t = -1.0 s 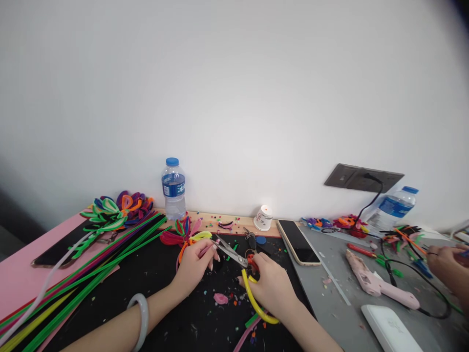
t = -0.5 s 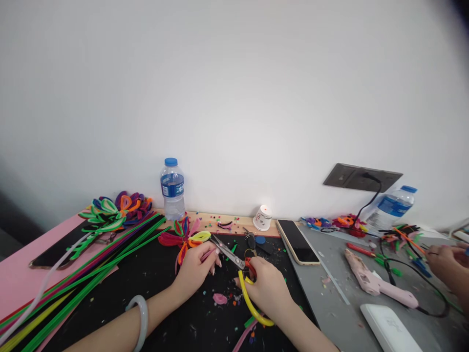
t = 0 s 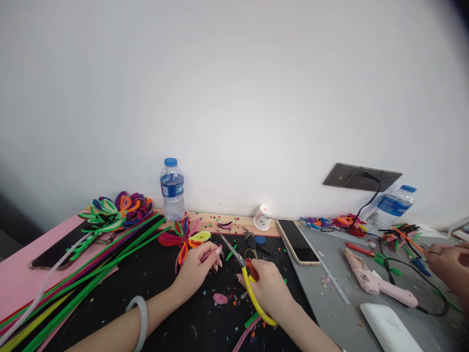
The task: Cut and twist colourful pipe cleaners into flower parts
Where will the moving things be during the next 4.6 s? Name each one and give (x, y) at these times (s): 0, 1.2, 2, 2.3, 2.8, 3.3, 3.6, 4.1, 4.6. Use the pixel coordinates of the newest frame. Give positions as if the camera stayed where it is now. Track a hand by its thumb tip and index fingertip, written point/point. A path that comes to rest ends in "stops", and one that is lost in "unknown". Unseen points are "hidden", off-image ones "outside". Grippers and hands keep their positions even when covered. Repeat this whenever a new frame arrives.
red-handled scissors: (244, 263) (249, 249) (245, 256) (244, 258) (244, 259) (244, 260) (245, 260) (248, 253) (243, 258)
short pink and magenta pipe cleaner bunch: (211, 254) (216, 251) (209, 259) (209, 264) (209, 264) (210, 266) stops
curved yellow pipe cleaners: (255, 304) (252, 281) (253, 295) (250, 298) (250, 296) (252, 297) (253, 296) (254, 289) (250, 296)
left hand: (221, 249)/(222, 260) (219, 250)/(228, 249) (216, 243)/(220, 254) (218, 247)/(221, 260) (218, 247)/(221, 260) (220, 249)/(223, 261) (221, 248)/(223, 261) (221, 248)/(224, 258) (222, 250)/(220, 263)
right hand: (243, 275)/(253, 279) (255, 263)/(259, 256) (250, 269)/(252, 261) (248, 270)/(250, 259) (249, 270)/(251, 261) (250, 271)/(253, 265) (255, 269)/(256, 268) (251, 266)/(255, 258) (250, 270)/(251, 258)

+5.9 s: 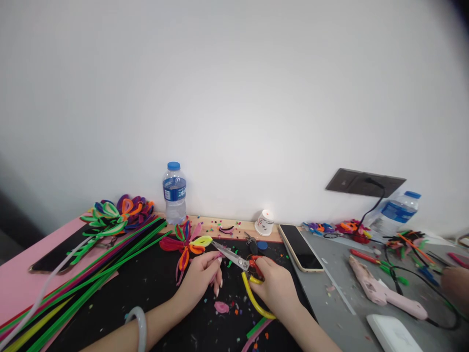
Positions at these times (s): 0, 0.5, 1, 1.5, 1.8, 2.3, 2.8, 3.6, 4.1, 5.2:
short pink and magenta pipe cleaner bunch: (217, 266) (224, 272) (238, 274) (241, 278) (242, 283) (242, 283) (243, 286) (241, 283) (215, 259) (209, 287)
curved yellow pipe cleaners: (254, 302) (254, 294) (242, 272) stops
left hand: (224, 257)/(224, 266) (228, 260)/(230, 271) (236, 270)/(236, 271) (238, 278)/(237, 292) (242, 290)/(236, 302) (243, 291)/(234, 301) (244, 298)/(233, 312) (241, 288)/(230, 306) (218, 262)/(209, 289) (135, 249)/(137, 242)
right hand: (257, 277)/(256, 273) (257, 272)/(260, 267) (245, 278)/(249, 292) (247, 268)/(251, 284) (246, 271)/(256, 289) (248, 271)/(256, 289) (242, 281)/(245, 303) (243, 283)/(242, 296) (246, 279)/(253, 297) (244, 279)/(252, 296)

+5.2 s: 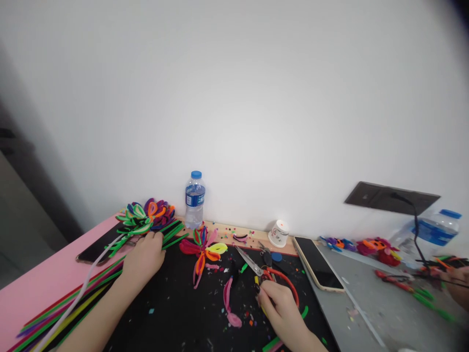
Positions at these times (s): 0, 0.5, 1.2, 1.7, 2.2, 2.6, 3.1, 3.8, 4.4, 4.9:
long green and pink pipe cleaner bunch: (117, 274) (116, 276) (120, 276) (121, 276) (122, 275) (140, 251) (158, 276) (191, 312) (236, 274) (245, 282)
left hand: (160, 249)/(161, 243) (157, 246)/(162, 240) (159, 246)/(161, 240) (159, 247)/(162, 246) (160, 242)/(158, 245) (164, 235)/(162, 236) (199, 260)/(199, 257) (219, 315)/(229, 311) (183, 282)/(184, 286) (177, 273)/(176, 282)
right hand: (260, 289)/(268, 307) (260, 289)/(268, 308) (261, 290)/(266, 309) (261, 289)/(265, 310) (260, 289)/(266, 309) (260, 288)/(267, 308) (253, 288)/(248, 297) (249, 297)/(238, 296) (286, 263)/(279, 266) (290, 260)/(287, 268)

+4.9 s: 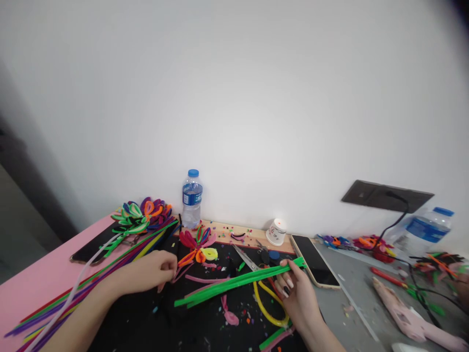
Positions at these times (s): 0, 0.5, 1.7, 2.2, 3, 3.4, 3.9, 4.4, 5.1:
long green and pink pipe cleaner bunch: (242, 281) (244, 303) (260, 286) (263, 292) (286, 304) (293, 309) (284, 311) (273, 308) (251, 308)
large bundle of assorted long pipe cleaners: (97, 278) (101, 278) (94, 279) (92, 282) (106, 282) (98, 274) (111, 281) stops
left hand: (174, 272)/(172, 281) (173, 256)/(167, 264) (139, 254)/(149, 256) (164, 230)/(157, 238) (165, 236)/(152, 242) (166, 252)/(158, 259) (203, 247)/(209, 242) (289, 316)/(284, 323) (260, 295)/(263, 310)
right hand: (287, 258)/(283, 266) (291, 257)/(290, 269) (305, 254)/(308, 271) (303, 252)/(308, 270) (306, 252)/(317, 267) (298, 253)/(310, 267) (290, 256)/(298, 269) (283, 259)/(282, 268) (262, 278)/(262, 273)

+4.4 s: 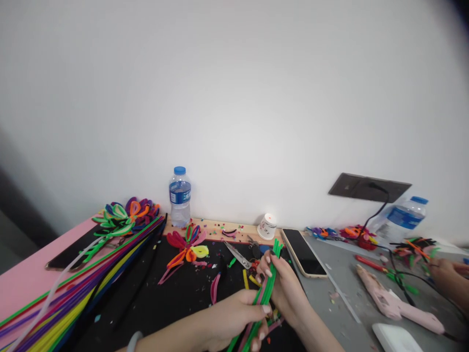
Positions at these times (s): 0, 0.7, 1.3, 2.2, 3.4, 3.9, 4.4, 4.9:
long green and pink pipe cleaner bunch: (260, 301) (238, 303) (234, 306) (233, 307) (232, 310) stops
left hand: (275, 308)/(271, 315) (247, 290)/(251, 304) (247, 296)/(249, 308) (245, 296)/(247, 307) (239, 288)/(245, 301) (238, 285)/(242, 298) (241, 290)/(244, 305) (242, 293)/(244, 307)
right hand: (271, 253)/(270, 261) (250, 273)/(251, 268) (246, 273)/(245, 279) (251, 267)/(254, 281) (249, 268)/(251, 282) (250, 267)/(253, 283) (247, 272)/(250, 287) (247, 271)/(251, 288)

